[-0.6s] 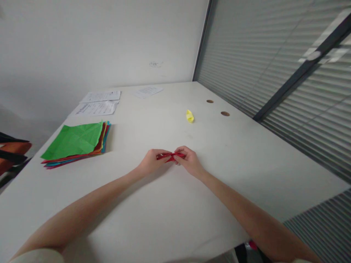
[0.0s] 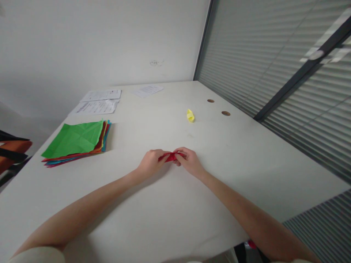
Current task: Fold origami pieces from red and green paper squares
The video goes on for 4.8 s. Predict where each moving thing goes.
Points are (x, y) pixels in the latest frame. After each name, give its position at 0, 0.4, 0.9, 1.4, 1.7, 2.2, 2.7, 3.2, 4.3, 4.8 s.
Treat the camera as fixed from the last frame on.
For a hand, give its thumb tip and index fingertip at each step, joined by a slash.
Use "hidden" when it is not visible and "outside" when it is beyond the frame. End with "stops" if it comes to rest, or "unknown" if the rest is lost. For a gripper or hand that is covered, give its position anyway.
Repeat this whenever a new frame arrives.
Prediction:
left hand: (167, 156)/(172, 157) (166, 157)/(173, 155) (164, 154)/(168, 151) (168, 154)/(169, 152) (168, 151)/(167, 147) (165, 149)/(166, 146) (168, 152)/(170, 151) (165, 156)/(169, 154) (169, 161)/(169, 162) (167, 157)/(163, 160)
right hand: (175, 155)/(174, 153) (177, 154)/(173, 152) (177, 152)/(176, 150) (175, 153)/(174, 150) (177, 152)/(174, 146) (176, 152)/(174, 147) (177, 152)/(174, 149) (179, 154)/(175, 155) (173, 162)/(175, 162) (178, 155)/(181, 158)

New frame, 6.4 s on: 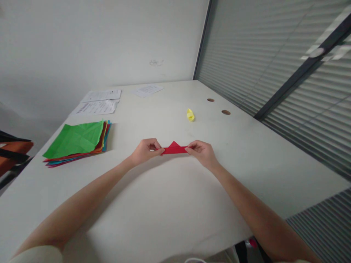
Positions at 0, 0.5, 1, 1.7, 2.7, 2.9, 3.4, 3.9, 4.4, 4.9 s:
red origami paper boat: (174, 149) (176, 146) (176, 147) (170, 149) (161, 136) (165, 135) (167, 137) (165, 134) (166, 134) (162, 136)
left hand: (165, 150)/(159, 152) (167, 149)/(161, 151) (166, 151)/(161, 153) (168, 150)/(168, 149) (160, 130)/(160, 127) (158, 129)/(159, 127) (160, 129)/(158, 126) (160, 129)/(160, 128) (159, 125)/(157, 124) (160, 126)/(158, 120)
right hand: (185, 149)/(189, 148) (187, 145)/(189, 141) (186, 145)/(186, 147) (165, 151)/(166, 156) (160, 128)/(158, 129) (161, 127)/(160, 128) (162, 126)/(164, 128) (161, 126)/(163, 126) (162, 124)/(163, 127) (161, 126)/(163, 130)

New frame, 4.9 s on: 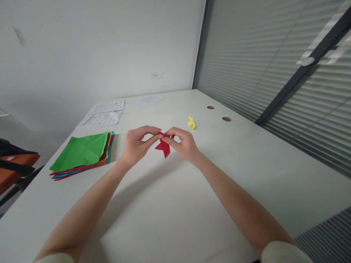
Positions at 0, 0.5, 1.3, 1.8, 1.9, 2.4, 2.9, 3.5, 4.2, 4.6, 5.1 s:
red origami paper boat: (164, 147) (165, 147) (165, 135) (164, 130) (165, 130) (168, 130) (170, 129) (169, 127) (161, 129) (160, 127) (159, 126)
left hand: (162, 137)/(160, 132) (162, 139)/(162, 137) (166, 142)/(166, 133) (160, 139)/(156, 136) (159, 136)/(153, 137) (158, 134)/(151, 132) (156, 132)/(149, 133) (155, 129)/(149, 127) (159, 129)/(159, 131) (158, 128)/(158, 131) (157, 128)/(156, 129)
right hand: (163, 138)/(164, 141) (163, 140)/(165, 141) (171, 129)/(171, 129) (175, 130)/(178, 130) (176, 128)/(180, 129) (179, 129)/(183, 130) (180, 128)/(184, 129) (180, 127)/(185, 121) (170, 130)/(171, 134) (169, 130)/(169, 136) (172, 129)/(174, 140)

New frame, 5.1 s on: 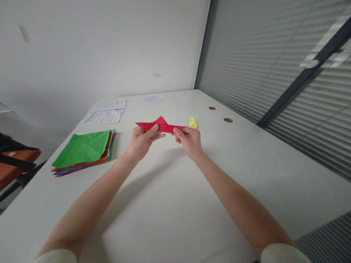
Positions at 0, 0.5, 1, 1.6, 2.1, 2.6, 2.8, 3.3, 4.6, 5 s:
red origami paper boat: (161, 125) (165, 128) (170, 130) (171, 128) (171, 128) (171, 128) (171, 127) (171, 125) (171, 134) (171, 144)
left hand: (160, 127)/(159, 128) (160, 129)/(152, 121) (163, 133)/(154, 137) (163, 132)/(155, 136) (164, 132)/(152, 134) (162, 131)/(150, 134) (161, 131)/(152, 127) (156, 125)/(152, 129) (163, 139)/(164, 137) (163, 146)/(165, 146)
right hand: (174, 128)/(176, 140) (176, 127)/(177, 141) (182, 123)/(185, 138) (183, 123)/(184, 137) (183, 122)/(184, 132) (183, 122)/(184, 132) (183, 122)/(184, 133) (184, 123)/(182, 131) (177, 129)/(179, 135) (172, 147)/(172, 145)

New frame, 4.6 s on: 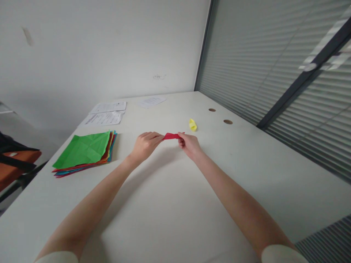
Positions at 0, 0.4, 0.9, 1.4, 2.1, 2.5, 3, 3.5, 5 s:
red origami paper boat: (171, 136) (171, 146) (170, 150) (172, 151) (170, 153) (169, 150) (170, 151) (169, 152) (171, 155)
left hand: (163, 140)/(165, 138) (163, 148)/(165, 147) (162, 152)/(161, 153) (165, 153)/(167, 150) (164, 154)/(162, 155) (162, 152)/(159, 157) (163, 151)/(159, 159) (165, 154)/(165, 154) (164, 156)/(166, 156)
right hand: (177, 131)/(179, 136) (172, 148)/(172, 147) (173, 152)/(175, 153) (175, 152)/(176, 154) (173, 153)/(174, 155) (175, 150)/(178, 155) (178, 147)/(182, 154) (176, 148)/(180, 157) (174, 155)/(175, 158)

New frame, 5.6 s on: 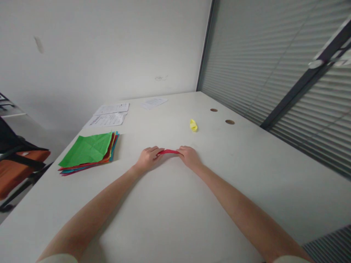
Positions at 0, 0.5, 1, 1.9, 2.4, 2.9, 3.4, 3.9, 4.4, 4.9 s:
left hand: (163, 155)/(165, 150) (163, 147)/(164, 150) (165, 150)/(165, 152) (165, 150)/(164, 152) (164, 149)/(163, 150) (162, 147)/(161, 145) (165, 148)/(159, 148) (168, 152)/(160, 154) (168, 153)/(160, 155) (169, 155)/(168, 157)
right hand: (177, 153)/(175, 154) (177, 150)/(174, 141) (173, 148)/(173, 157) (174, 147)/(176, 158) (176, 146)/(177, 156) (179, 143)/(178, 155) (181, 142)/(178, 151) (184, 140)/(180, 147) (182, 141)/(181, 150) (171, 152)/(173, 157)

